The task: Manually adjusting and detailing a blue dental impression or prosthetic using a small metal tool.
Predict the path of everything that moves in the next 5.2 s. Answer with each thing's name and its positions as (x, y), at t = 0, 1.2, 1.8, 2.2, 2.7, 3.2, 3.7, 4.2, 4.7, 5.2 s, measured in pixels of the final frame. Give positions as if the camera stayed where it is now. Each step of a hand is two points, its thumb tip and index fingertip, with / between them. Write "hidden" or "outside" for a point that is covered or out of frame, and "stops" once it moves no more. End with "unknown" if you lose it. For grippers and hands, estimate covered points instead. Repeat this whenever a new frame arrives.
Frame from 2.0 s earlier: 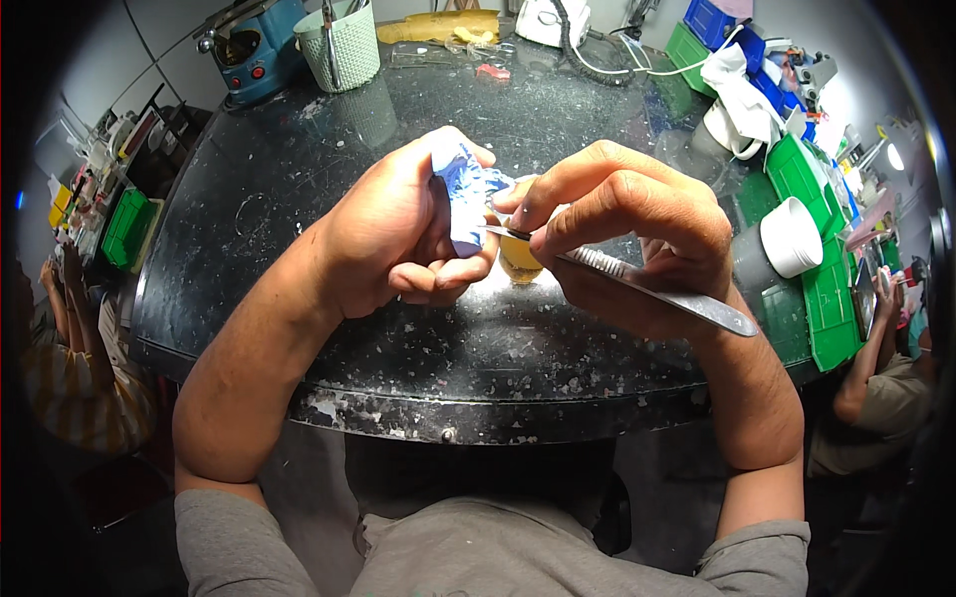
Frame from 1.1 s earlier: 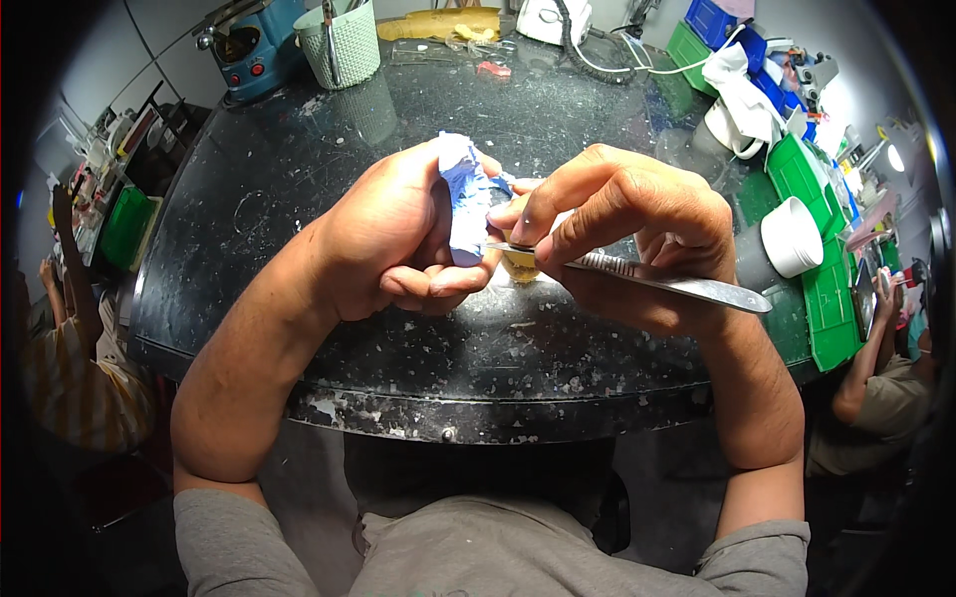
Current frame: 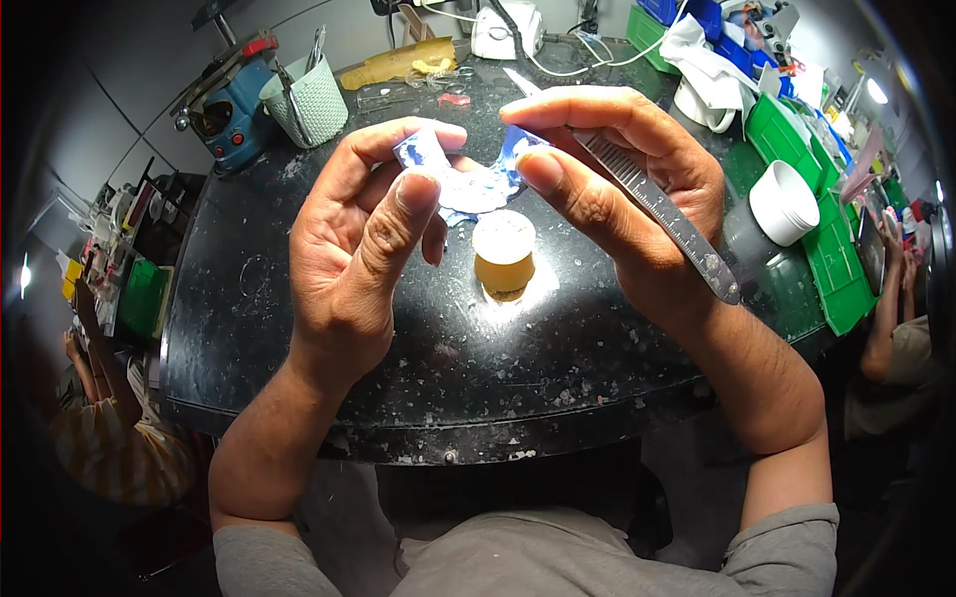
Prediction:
blue dental arch model: (472, 185) (486, 166) (461, 177) (414, 218) (432, 206) (432, 211) stops
metal scalpel: (635, 182) (643, 171) (636, 181) (618, 234) (603, 269) (595, 289) (589, 298) (592, 300) (591, 305) (590, 313)
left hand: (416, 180)/(433, 127) (403, 175)/(442, 131) (363, 153)/(432, 136) (373, 162)/(451, 166) (475, 222)/(475, 135) (473, 218)/(474, 148) (467, 216)/(473, 148) (462, 219)/(473, 153) (466, 224)/(476, 160) (470, 222)/(474, 163)
right hand: (535, 181)/(525, 116) (557, 130)/(526, 89) (591, 148)/(548, 69) (520, 212)/(504, 175) (514, 231)/(515, 218) (509, 240)/(514, 234) (500, 255)/(497, 242) stops

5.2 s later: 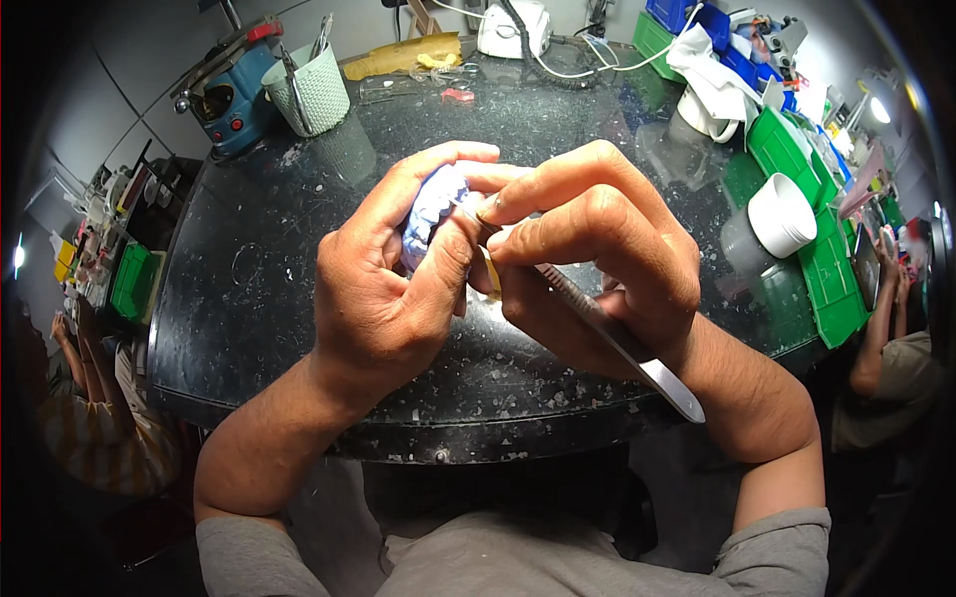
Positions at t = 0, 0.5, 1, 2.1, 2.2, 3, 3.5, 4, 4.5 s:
blue dental arch model: (433, 209) (421, 199) (418, 270) (413, 287) (414, 287) (414, 287) (412, 287) (414, 284) (429, 219)
metal scalpel: (593, 315) (600, 281) (573, 340) (573, 349) (574, 353) (576, 355) (568, 356) (570, 363) (597, 310)
left hand: (474, 218)/(480, 158) (388, 198)/(419, 166) (403, 144)/(442, 226) (432, 156)/(450, 253) (431, 157)/(449, 253) (435, 158)/(447, 255) (433, 148)/(424, 259) (430, 147)/(421, 257) (389, 148)/(445, 187)
right hand: (497, 256)/(506, 240) (512, 239)/(529, 222) (482, 283)/(496, 298) (486, 316)/(489, 320) (486, 318)/(489, 323) (474, 315)/(486, 325) (470, 318)/(484, 327) (487, 319)/(490, 328) (508, 251)/(529, 240)

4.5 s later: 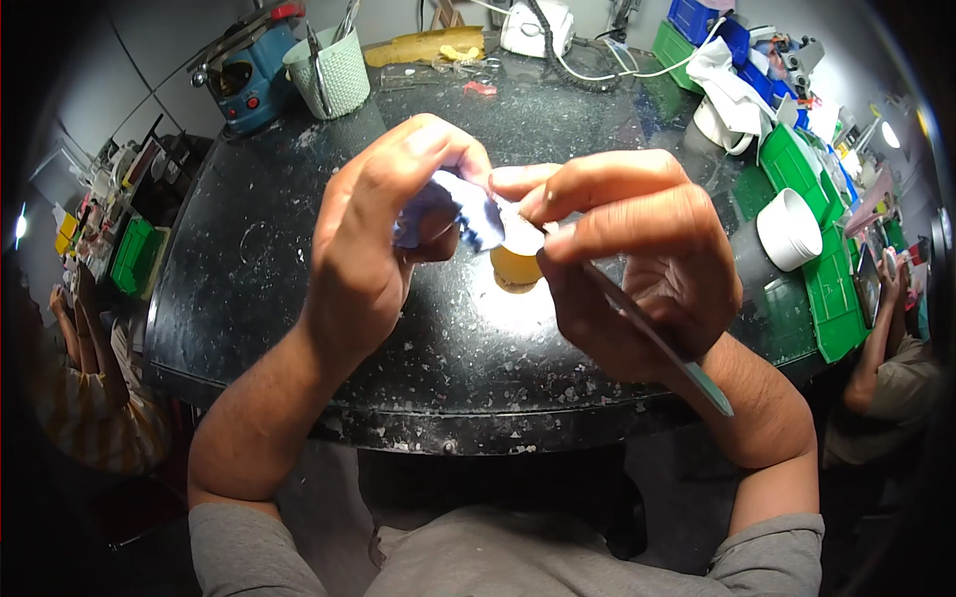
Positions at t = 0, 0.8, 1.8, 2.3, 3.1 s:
blue dental arch model: (460, 206) (507, 150) stops
metal scalpel: (621, 303) (644, 262) stops
left hand: (427, 132)/(477, 176) (486, 187)/(496, 109) (499, 192)/(493, 115) stops
right hand: (538, 241)/(563, 231) (572, 216)/(583, 180) (559, 213)/(575, 182) (552, 219)/(571, 187) (549, 221)/(572, 186)

